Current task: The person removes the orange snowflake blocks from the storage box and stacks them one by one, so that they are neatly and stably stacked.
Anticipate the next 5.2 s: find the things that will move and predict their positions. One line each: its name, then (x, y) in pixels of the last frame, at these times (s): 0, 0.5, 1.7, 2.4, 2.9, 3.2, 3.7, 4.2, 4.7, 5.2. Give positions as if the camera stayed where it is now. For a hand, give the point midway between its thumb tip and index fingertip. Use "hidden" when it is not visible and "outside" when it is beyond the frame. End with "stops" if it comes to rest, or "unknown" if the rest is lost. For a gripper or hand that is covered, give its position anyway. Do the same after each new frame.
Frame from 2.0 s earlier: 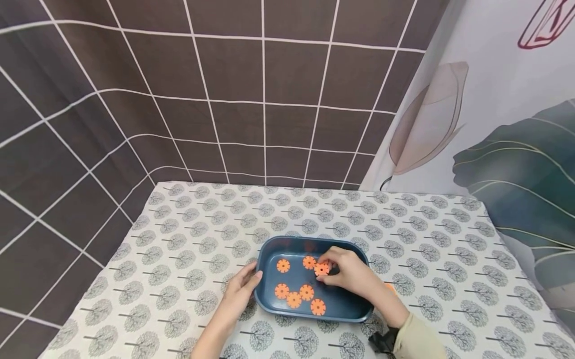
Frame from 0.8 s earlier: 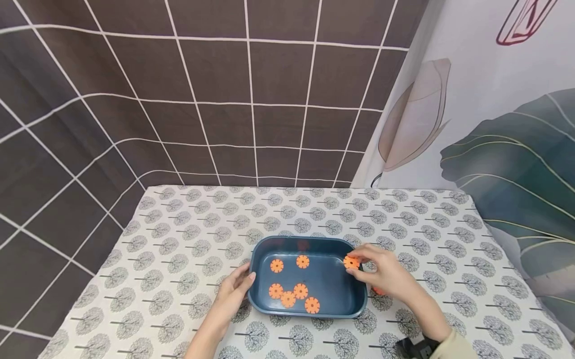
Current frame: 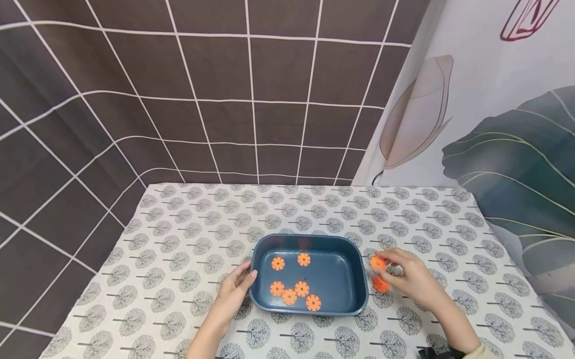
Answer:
orange snowflake block: (378, 263) (384, 276) (382, 283) stops
right hand: (380, 265) (385, 277) (384, 285) (382, 285) (384, 283) (382, 277) (380, 259) (356, 259) (332, 275) (318, 288)

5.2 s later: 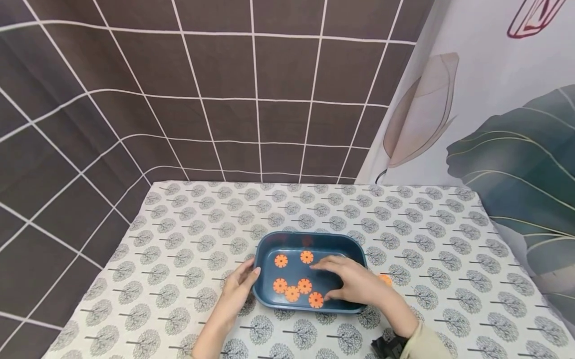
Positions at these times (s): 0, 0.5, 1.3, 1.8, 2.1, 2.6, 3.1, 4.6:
orange snowflake block: (315, 300) (315, 300) (314, 296) (314, 296) (315, 296) (316, 295) (316, 296) (339, 274)
right hand: (321, 285) (318, 296) (313, 301) (314, 304) (314, 303) (315, 301) (316, 302) (339, 277)

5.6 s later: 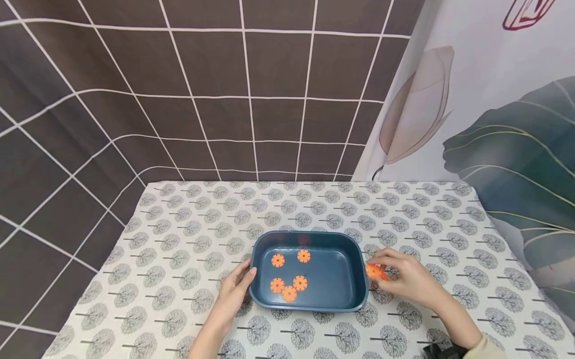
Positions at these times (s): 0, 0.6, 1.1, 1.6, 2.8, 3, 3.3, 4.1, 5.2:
right hand: (376, 275) (384, 276) (384, 280) (385, 282) (387, 275) (388, 273) (384, 269) (356, 250) (315, 254)

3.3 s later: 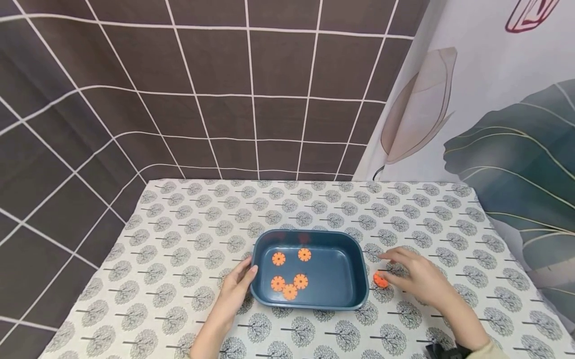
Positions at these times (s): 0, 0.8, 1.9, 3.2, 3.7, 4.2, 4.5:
right hand: (384, 268) (357, 249) (316, 253) (305, 258) stops

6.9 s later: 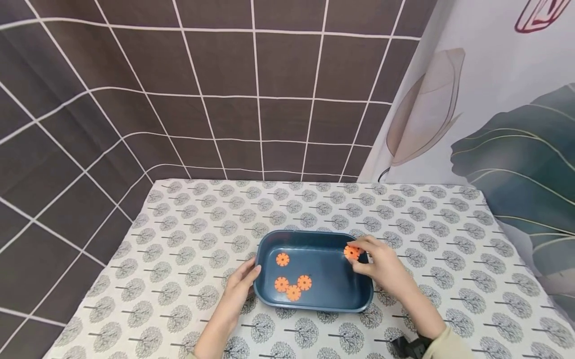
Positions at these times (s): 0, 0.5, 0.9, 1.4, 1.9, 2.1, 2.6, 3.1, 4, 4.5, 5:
orange snowflake block: (351, 252) (371, 255) (384, 261) (389, 269) (390, 275) (389, 277) (387, 279) stops
right hand: (353, 255) (374, 258) (386, 264) (392, 271) (393, 278) (392, 280) (390, 282) (389, 283) (392, 277) (386, 259) (372, 252)

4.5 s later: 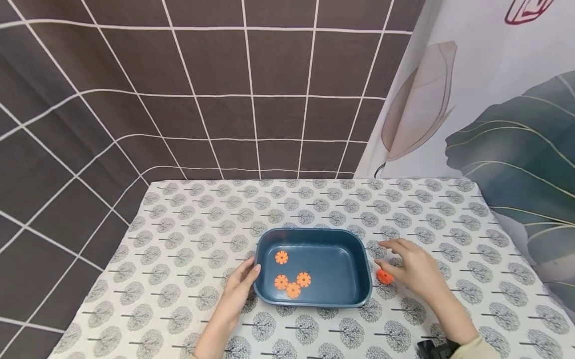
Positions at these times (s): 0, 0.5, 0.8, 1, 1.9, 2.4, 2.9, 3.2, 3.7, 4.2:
right hand: (384, 254) (369, 247) (357, 257) (351, 263) (318, 276) (302, 278) (302, 281) stops

